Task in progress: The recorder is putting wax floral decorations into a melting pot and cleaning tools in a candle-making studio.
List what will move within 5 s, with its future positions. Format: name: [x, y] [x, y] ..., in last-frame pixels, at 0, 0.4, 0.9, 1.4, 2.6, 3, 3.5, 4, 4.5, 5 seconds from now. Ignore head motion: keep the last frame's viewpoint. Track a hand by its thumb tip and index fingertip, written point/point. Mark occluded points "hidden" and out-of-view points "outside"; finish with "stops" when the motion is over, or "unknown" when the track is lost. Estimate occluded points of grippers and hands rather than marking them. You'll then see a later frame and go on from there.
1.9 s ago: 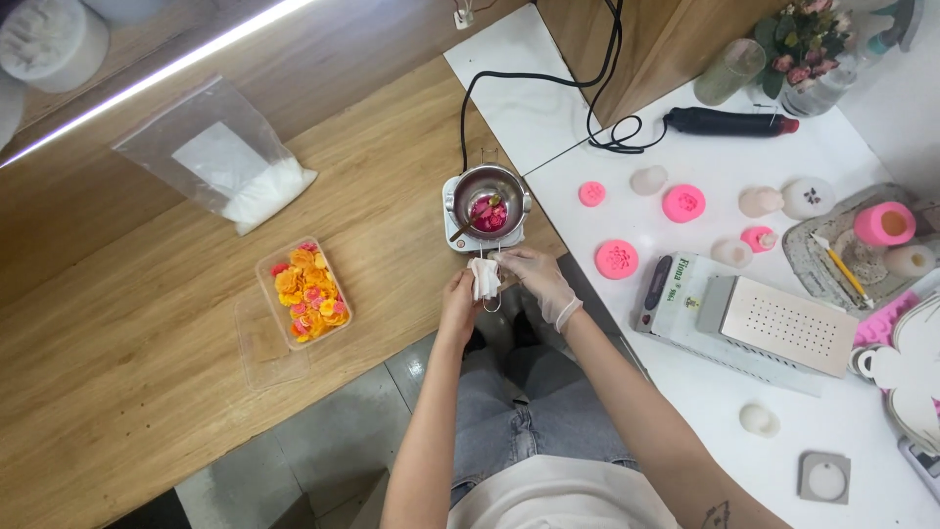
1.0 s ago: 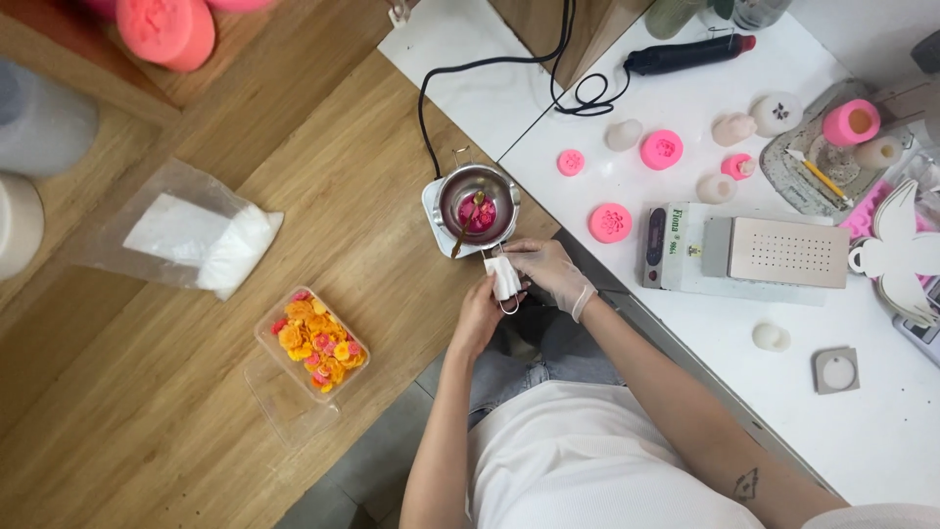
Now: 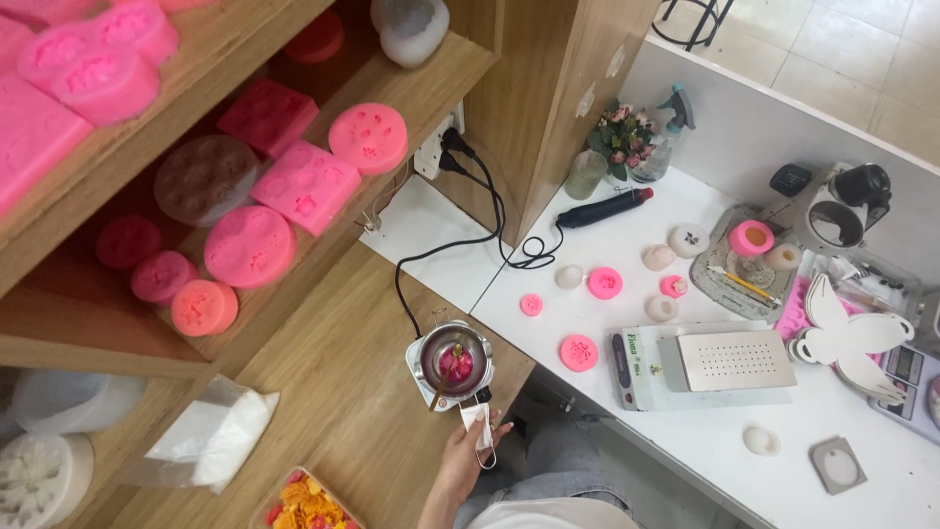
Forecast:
small steel melting pot: [454, 360] [453, 364] [456, 365] [444, 359] [445, 359] [452, 380] stops
gold stirring spoon: [444, 384] [444, 384] [444, 384] [444, 384] hidden [475, 368] [466, 363] [466, 364] [460, 370] [459, 370]
folded white tissue: [476, 425] [471, 429] [468, 427] [459, 420] [465, 428] [468, 438] [463, 443] stops
left hand: [477, 415]/[491, 412] [475, 420]/[484, 417] [477, 421]/[482, 421] [466, 411]/[474, 417] [475, 425]/[484, 428] [473, 430]/[480, 440] [470, 434]/[472, 444] stops
right hand: [406, 445]/[437, 371] [527, 171]/[521, 168] [614, 365]/[596, 348] [641, 465]/[617, 442] [438, 439]/[431, 430] [473, 368]/[473, 375] [472, 351]/[469, 360] [461, 362]/[461, 366] [452, 370]/[455, 373] [447, 374]/[451, 374]

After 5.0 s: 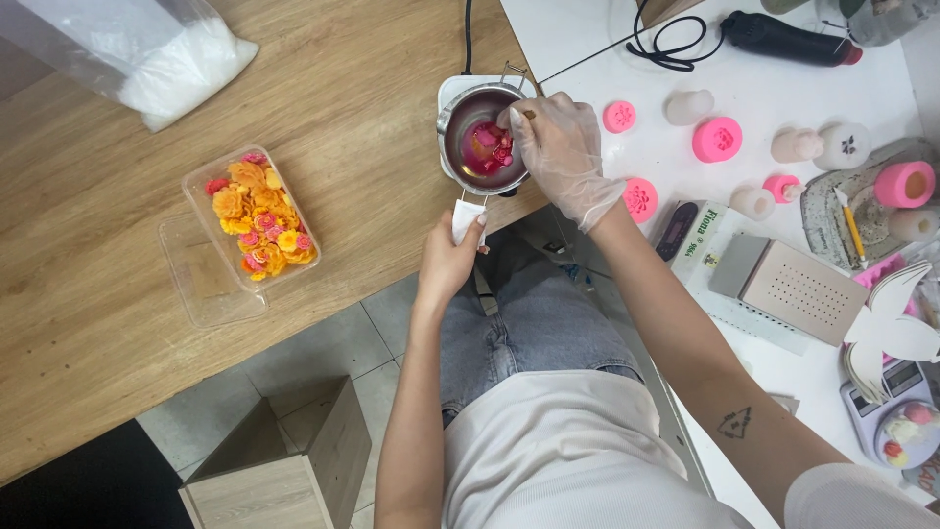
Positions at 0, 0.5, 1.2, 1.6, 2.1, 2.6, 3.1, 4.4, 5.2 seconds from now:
small steel melting pot: [488, 138] [487, 139] [491, 124] stops
gold stirring spoon: [510, 132] [505, 132] [513, 119] [525, 121] [523, 127] [523, 117] [515, 132] stops
left hand: [478, 218]/[472, 224] [479, 216]/[472, 223] [483, 201]/[477, 207] [484, 202]/[475, 211] [486, 203]/[477, 210] [487, 202]/[480, 210] [485, 203]/[478, 209] [462, 207]/[464, 211] [461, 204]/[462, 210]
right hand: [507, 119]/[507, 127] [504, 124]/[504, 124] [517, 109]/[512, 114] [542, 108]/[533, 119] [544, 115]/[533, 137] [543, 109]/[532, 119] [578, 151]/[566, 146] [505, 183]/[496, 184] [518, 209]/[503, 211]

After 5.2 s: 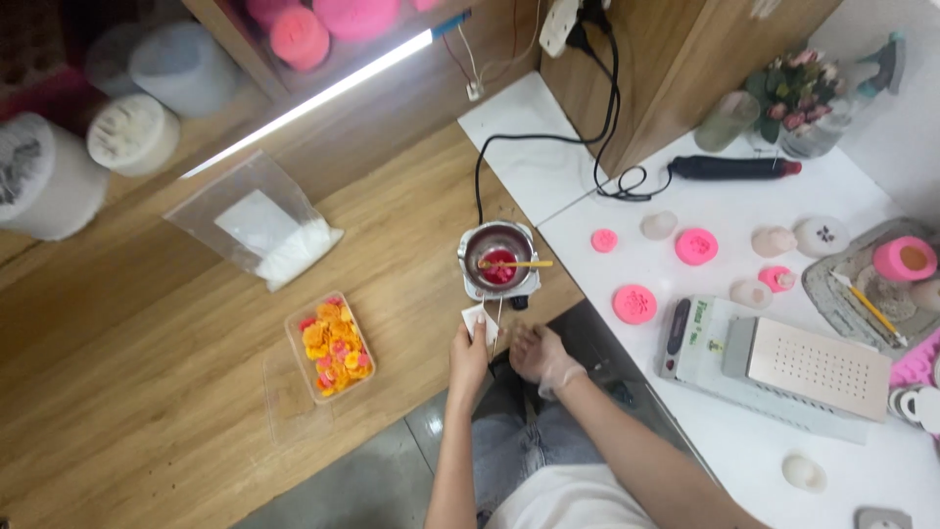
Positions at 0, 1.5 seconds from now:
right hand: [536, 326]/[521, 327] [569, 261]/[556, 262]

